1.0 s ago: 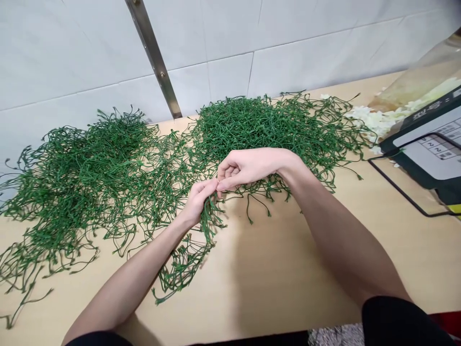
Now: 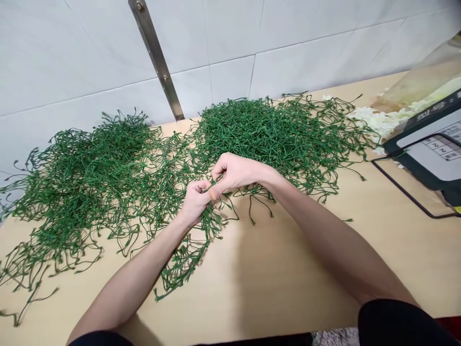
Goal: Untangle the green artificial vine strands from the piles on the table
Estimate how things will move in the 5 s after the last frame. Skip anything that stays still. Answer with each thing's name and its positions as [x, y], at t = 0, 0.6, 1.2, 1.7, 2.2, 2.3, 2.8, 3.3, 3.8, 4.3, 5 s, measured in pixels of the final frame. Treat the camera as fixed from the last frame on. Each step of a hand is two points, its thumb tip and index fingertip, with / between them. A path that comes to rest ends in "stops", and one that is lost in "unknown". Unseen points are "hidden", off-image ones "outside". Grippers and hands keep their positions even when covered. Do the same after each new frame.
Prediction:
bunch of green artificial vine strands: [194, 245] [200, 249] [200, 253] [212, 250] [206, 254] [206, 254] [205, 257] [204, 255] [202, 261] [202, 265] [207, 246]
left hand: [224, 186]/[207, 197] [226, 185]/[228, 198] [241, 215]/[227, 205] [240, 204]/[236, 199] [247, 213]/[238, 211] [247, 213]/[237, 211] [246, 220]/[236, 217] [245, 209]/[238, 215] [246, 217]/[237, 236] [251, 244]/[221, 226] [227, 190]/[231, 201]
right hand: [207, 197]/[232, 180] [223, 144]/[226, 147] [237, 209]/[235, 198] [272, 169]/[264, 173] [243, 228]/[242, 217] [245, 224]/[246, 219] [245, 216]/[246, 214] [244, 213]/[245, 213] [240, 227]/[252, 228] [236, 247]/[254, 228] [273, 167]/[268, 161]

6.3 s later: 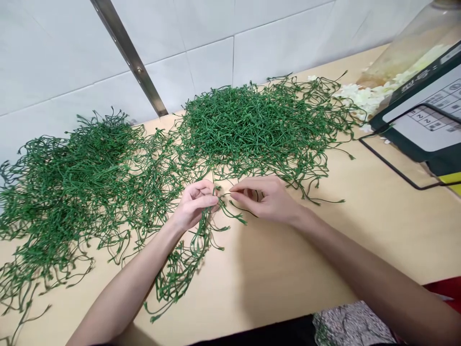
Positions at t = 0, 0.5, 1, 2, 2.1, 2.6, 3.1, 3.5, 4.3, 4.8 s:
bunch of green artificial vine strands: [192, 250] [192, 248] [190, 250] [190, 254] [190, 254] [190, 257] [188, 264] [187, 267] [194, 252] [196, 255]
left hand: [219, 201]/[214, 198] [213, 191]/[207, 188] [227, 199]/[219, 195] [232, 207]/[225, 201] [233, 211]/[225, 203] [235, 210]/[227, 204] [238, 212]/[231, 228] [243, 236]/[213, 226] [215, 184]/[215, 196] [223, 195]/[220, 192]
right hand: [233, 195]/[229, 198] [242, 188]/[244, 197] [235, 192]/[241, 197] [230, 211]/[233, 201] [229, 212]/[230, 208] [230, 209]/[238, 217] unknown

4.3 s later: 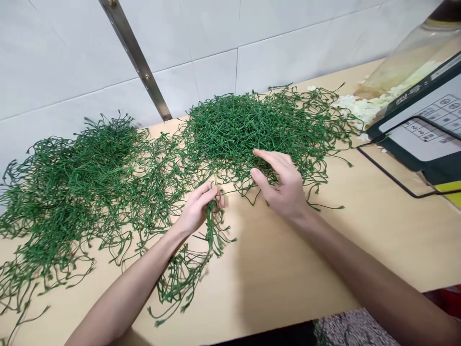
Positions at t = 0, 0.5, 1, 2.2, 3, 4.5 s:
bunch of green artificial vine strands: [196, 254] [198, 256] [196, 259] [196, 261] [195, 267] [193, 257]
left hand: [218, 187]/[217, 199] [225, 198]/[222, 195] [236, 211]/[228, 203] [238, 206]/[224, 220] [239, 210]/[232, 230] [222, 197]/[222, 210]
right hand: [253, 171]/[250, 153] [247, 179]/[242, 175] [229, 225]/[223, 192] [233, 221]/[227, 210] [235, 213]/[238, 229] [249, 171]/[250, 151]

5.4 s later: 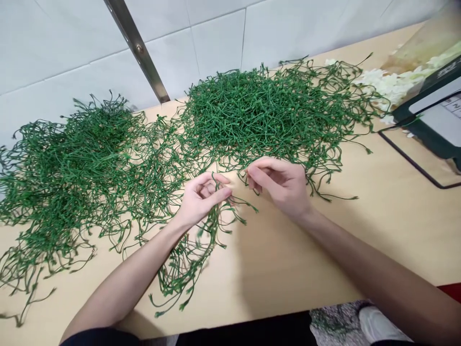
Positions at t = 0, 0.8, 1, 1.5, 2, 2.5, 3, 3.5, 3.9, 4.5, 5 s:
left hand: [232, 190]/[228, 185] [239, 202]/[230, 195] [237, 200]/[229, 195] [242, 202]/[231, 195] [243, 207]/[221, 204] [244, 200]/[231, 199] [240, 197]/[229, 206] [238, 191]/[228, 192] [239, 191]/[225, 196] [238, 198]/[228, 194] [241, 195]/[230, 204]
right hand: [248, 170]/[247, 178] [236, 201]/[238, 195] [236, 199]/[237, 193] [234, 200]/[235, 193] [233, 206]/[230, 194] [235, 198]/[236, 209] [233, 208]/[237, 210] [238, 192]/[232, 191] [239, 191]/[241, 198] [238, 194]/[245, 206] [241, 193]/[236, 197]

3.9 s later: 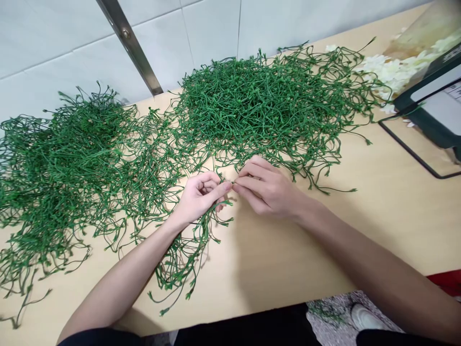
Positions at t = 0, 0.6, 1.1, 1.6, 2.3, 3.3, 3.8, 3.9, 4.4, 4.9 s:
bunch of green artificial vine strands: [192, 246] [192, 248] [192, 246] [193, 250] [193, 252] [184, 260] [186, 254] [186, 245] [191, 246] [191, 246]
left hand: [235, 186]/[221, 192] [235, 193]/[225, 189] [238, 190]/[227, 199] [240, 192]/[231, 199] [243, 197]/[225, 206] [241, 231]/[211, 212] [238, 213]/[218, 206] [224, 188]/[220, 190] [226, 183]/[219, 185] [230, 181]/[208, 185]
right hand: [236, 186]/[238, 193] [235, 189]/[243, 201] [238, 187]/[233, 192] [238, 190]/[220, 179] [232, 198]/[238, 198] [225, 236]/[242, 217] [243, 172]/[262, 185] [253, 156]/[245, 172] [260, 147]/[260, 134] [228, 187]/[226, 181]

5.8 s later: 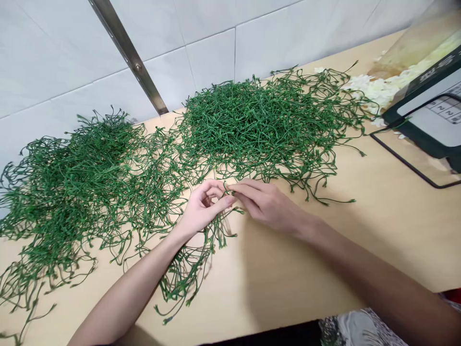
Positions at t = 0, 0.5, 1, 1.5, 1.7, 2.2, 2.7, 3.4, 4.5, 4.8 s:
bunch of green artificial vine strands: [196, 258] [193, 259] [191, 264] [191, 261] [192, 259] [198, 251] [199, 251] [200, 246] [196, 249] [197, 252]
left hand: [236, 198]/[226, 194] [230, 202]/[217, 220] [240, 244]/[207, 223] [236, 216]/[202, 218] [225, 201]/[215, 213] [227, 197]/[229, 198] [229, 200]/[224, 197] [223, 189]/[214, 187] [232, 194]/[219, 190] [239, 207]/[224, 196]
right hand: [238, 194]/[225, 192] [233, 203]/[222, 201] [225, 239]/[253, 221] [231, 221]/[272, 201] [231, 203]/[251, 203] [253, 164]/[259, 142] [234, 197]/[229, 197] [246, 195]/[241, 188] [235, 191]/[235, 189] [235, 200]/[230, 202]

